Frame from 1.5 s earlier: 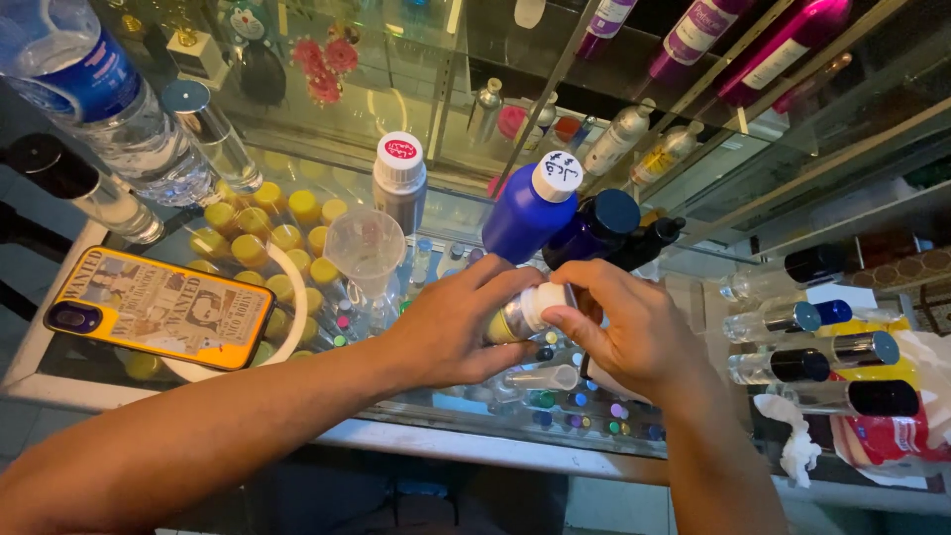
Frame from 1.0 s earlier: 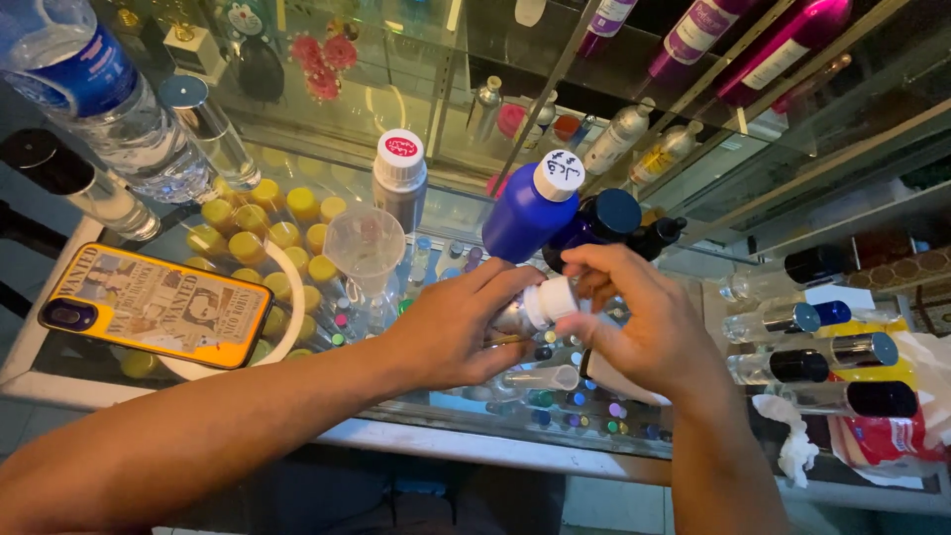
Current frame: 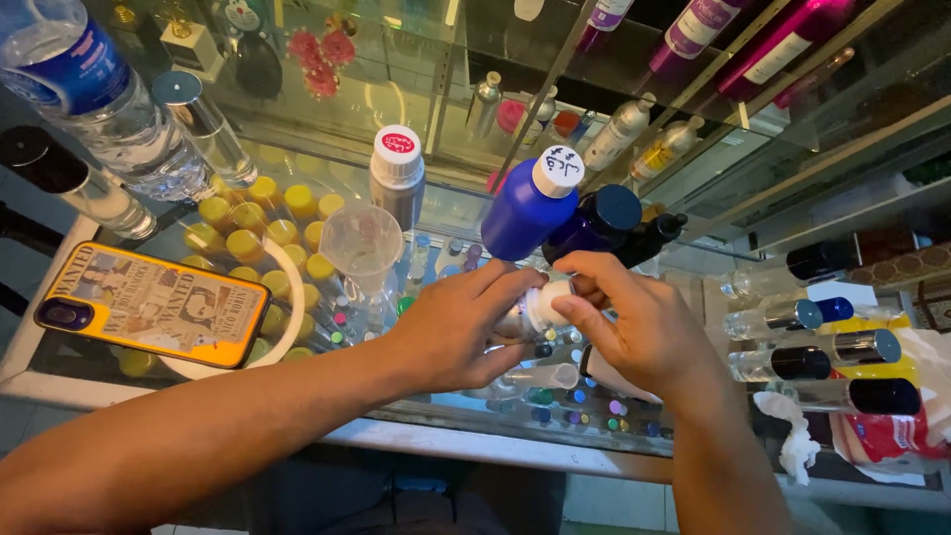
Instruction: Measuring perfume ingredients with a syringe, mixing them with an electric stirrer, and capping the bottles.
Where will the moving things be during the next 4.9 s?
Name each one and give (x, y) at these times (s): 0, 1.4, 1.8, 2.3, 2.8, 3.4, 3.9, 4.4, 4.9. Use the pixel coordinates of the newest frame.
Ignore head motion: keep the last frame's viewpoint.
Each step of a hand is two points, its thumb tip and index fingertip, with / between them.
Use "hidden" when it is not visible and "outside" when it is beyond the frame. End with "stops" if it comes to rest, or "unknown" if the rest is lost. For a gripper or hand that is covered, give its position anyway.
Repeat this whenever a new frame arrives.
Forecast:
small silver aluminium bottle: (520, 317) (513, 314) (514, 320) (515, 324) (511, 315) (472, 302) (449, 223) (452, 217) (458, 209)
plain white screw cap: (556, 303) (546, 306) (550, 305) (548, 308) (539, 305) (489, 282) (455, 192) (458, 185) (469, 171)
left hand: (526, 344)/(545, 278) (517, 345)/(541, 278) (522, 346)/(546, 281) (528, 339)/(541, 280) (532, 351)/(527, 278) (415, 400)/(416, 349) (361, 392)/(368, 367) (364, 386)/(368, 361) (355, 378)/(340, 358)
right hand: (565, 301)/(561, 272) (555, 320)/(544, 302) (550, 307)/(551, 281) (543, 322)/(547, 288) (523, 318)/(524, 275) (501, 306)/(487, 270) (457, 210)/(476, 184) (472, 196)/(479, 174) (496, 184)/(478, 147)

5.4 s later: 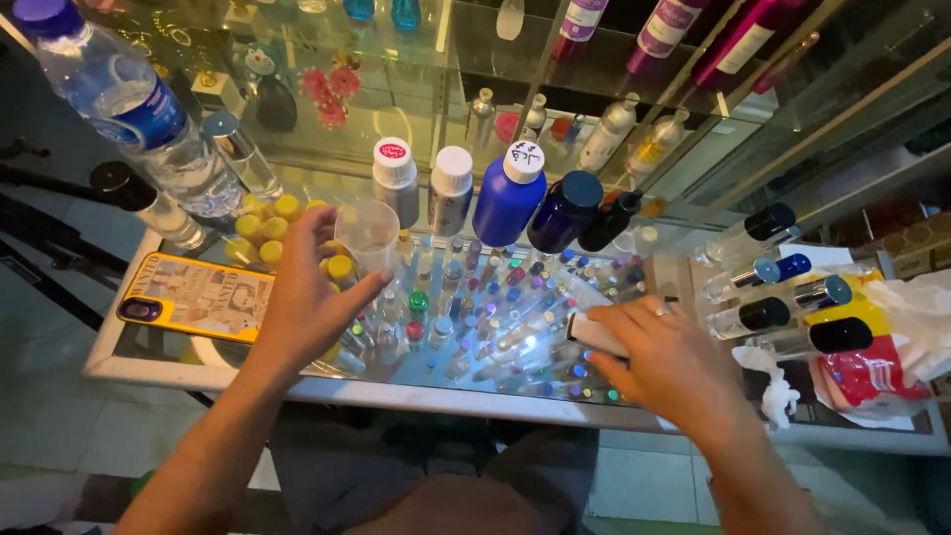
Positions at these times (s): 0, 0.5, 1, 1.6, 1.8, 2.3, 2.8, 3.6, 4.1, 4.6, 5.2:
clear conical measuring cup: (370, 247) (406, 272) (427, 288) (488, 296) (492, 295) (505, 300) (513, 298) (533, 288) stops
narrow clear graduated cylinder: (556, 361) (527, 285) (540, 242) stops
white electric stirrer: (606, 337) (636, 350) (606, 335) (639, 312) (741, 249) (818, 216) (731, 229) (720, 242) (691, 247) (666, 252) (655, 254)
left hand: (387, 280)/(332, 213) (431, 307)/(419, 266) (439, 321)/(434, 273) (476, 349)/(489, 300) (476, 349)/(486, 302) (485, 337)/(494, 307) (484, 332)/(492, 299) (486, 325)/(502, 276) (492, 322)/(504, 275) stops
right hand: (593, 359)/(586, 319) (526, 281)/(529, 294) (591, 343)/(594, 301) (617, 338)/(632, 281) (676, 276)/(712, 190) (853, 240)/(817, 178) (741, 264)/(734, 202) (720, 274)/(745, 217) (681, 278)/(713, 215) (652, 277)/(686, 221) (641, 283)/(670, 228)

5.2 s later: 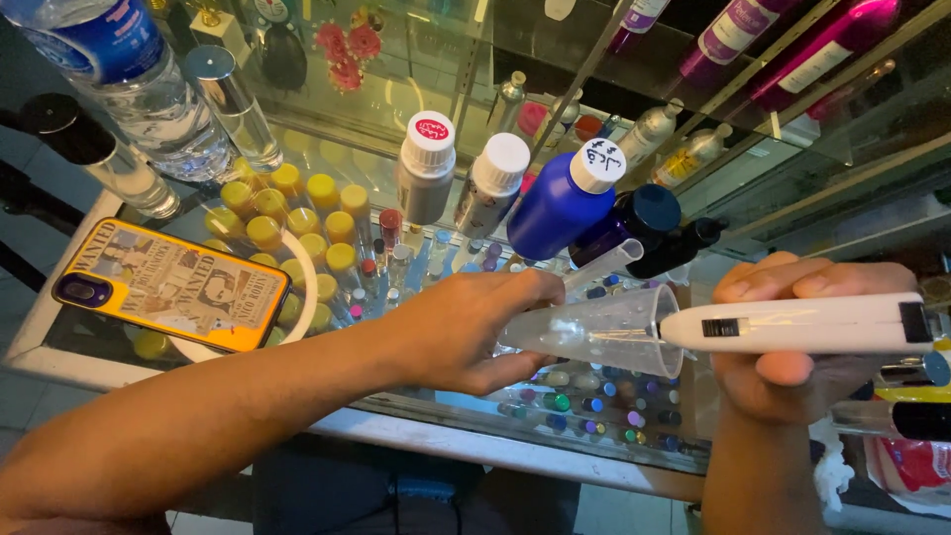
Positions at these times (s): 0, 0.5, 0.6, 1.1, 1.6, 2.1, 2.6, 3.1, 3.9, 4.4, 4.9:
clear conical measuring cup: (602, 330) (601, 327) (601, 326) (601, 326) (605, 328) (609, 324) (612, 325) stops
white electric stirrer: (798, 324) (842, 328) (855, 329) (821, 326) (803, 329) (843, 329) (843, 329) (833, 327) (859, 327) (847, 322) (828, 321)
left hand: (541, 366)/(555, 305) (541, 364)/(555, 302) (541, 365)/(556, 302) (543, 363)/(559, 304) (546, 363)/(560, 305) (555, 365)/(573, 305) (557, 363)/(579, 306) (547, 372)/(582, 307) (553, 395)/(583, 313) (553, 403)/(586, 316) (551, 404)/(584, 313)
right hand: (777, 363)/(814, 287) (845, 367)/(870, 291) (864, 370)/(884, 292) (797, 367)/(838, 289) (777, 373)/(822, 288) (841, 374)/(869, 292) (837, 377)/(868, 292) (813, 371)/(847, 289) (870, 377)/(881, 290) (834, 369)/(862, 286) (816, 366)/(846, 284)

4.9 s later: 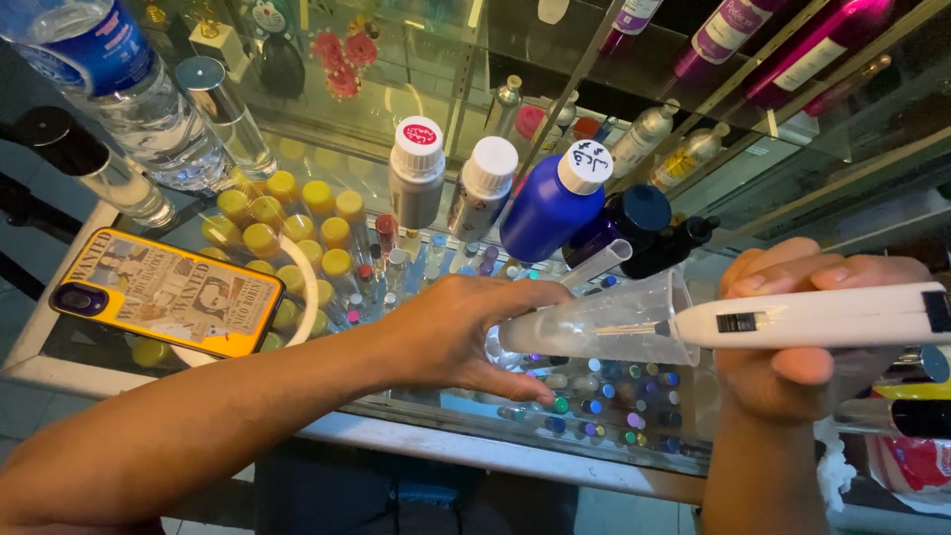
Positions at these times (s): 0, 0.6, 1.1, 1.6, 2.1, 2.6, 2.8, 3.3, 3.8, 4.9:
white electric stirrer: (813, 317) (844, 313) (809, 315) (861, 315) (813, 314) (816, 312) (853, 311) (846, 312) (800, 312) (864, 314)
left hand: (541, 404)/(573, 313) (540, 402)/(571, 311) (541, 402)/(574, 311) (542, 399)/(571, 311) (541, 401)/(571, 310) (540, 400)/(555, 288) stops
right hand: (801, 362)/(831, 280) (837, 361)/(863, 275) (791, 360)/(821, 279) (882, 363)/(886, 274) (798, 357)/(827, 277) (802, 355)/(828, 277) (868, 361)/(877, 274) (853, 362)/(868, 275) (786, 356)/(816, 277) (894, 367)/(889, 278)

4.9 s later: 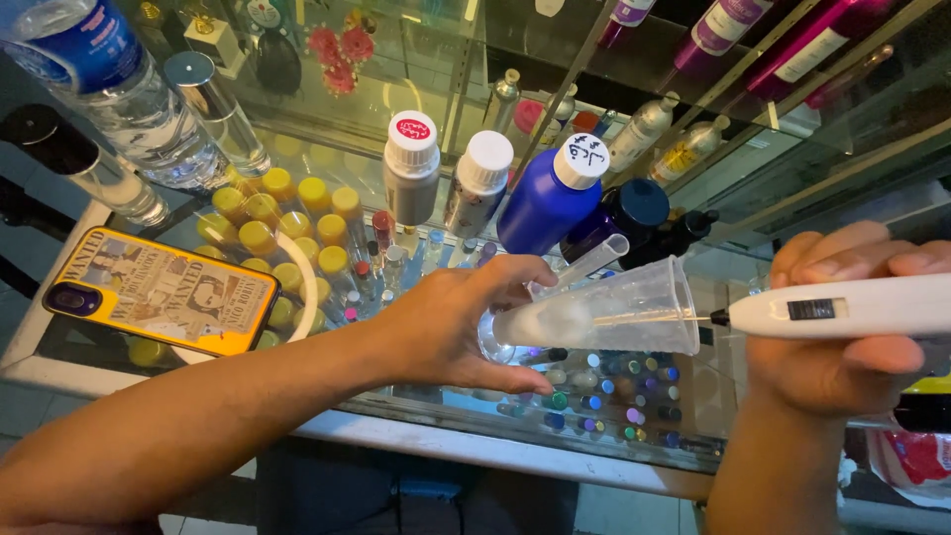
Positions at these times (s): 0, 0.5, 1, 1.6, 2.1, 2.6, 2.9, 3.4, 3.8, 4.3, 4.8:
white electric stirrer: (863, 308) (818, 304) (846, 305) (840, 307) (815, 308) (859, 307) (859, 306) (821, 303) (806, 303) (859, 307) (875, 307)
right hand: (894, 361)/(889, 271) (801, 351)/(829, 266) (850, 353)/(867, 268) (840, 355)/(861, 269) (797, 356)/(823, 272) (891, 356)/(885, 270) (883, 351)/(885, 265) (808, 349)/(831, 268) (795, 352)/(816, 269) (882, 356)/(884, 272) (918, 359)/(904, 269)

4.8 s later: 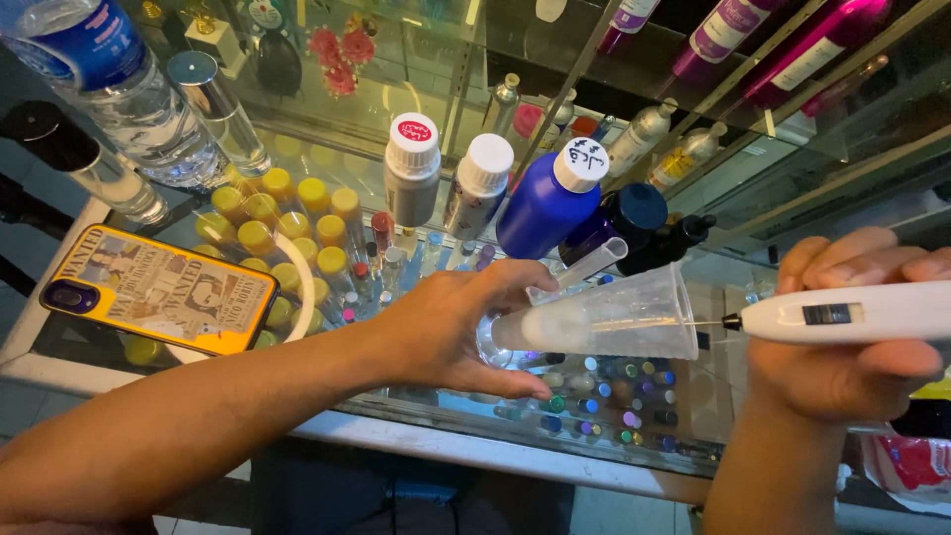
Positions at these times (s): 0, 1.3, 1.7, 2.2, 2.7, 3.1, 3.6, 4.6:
white electric stirrer: (869, 312) (875, 316) (872, 312) (838, 308) (820, 309) (871, 315) (845, 310) (866, 309)
right hand: (912, 363)/(898, 275) (920, 364)/(903, 280) (920, 362)/(904, 275) (835, 352)/(854, 273) (806, 354)/(829, 275) (916, 364)/(898, 275) (853, 355)/(866, 277) (903, 358)/(894, 272)

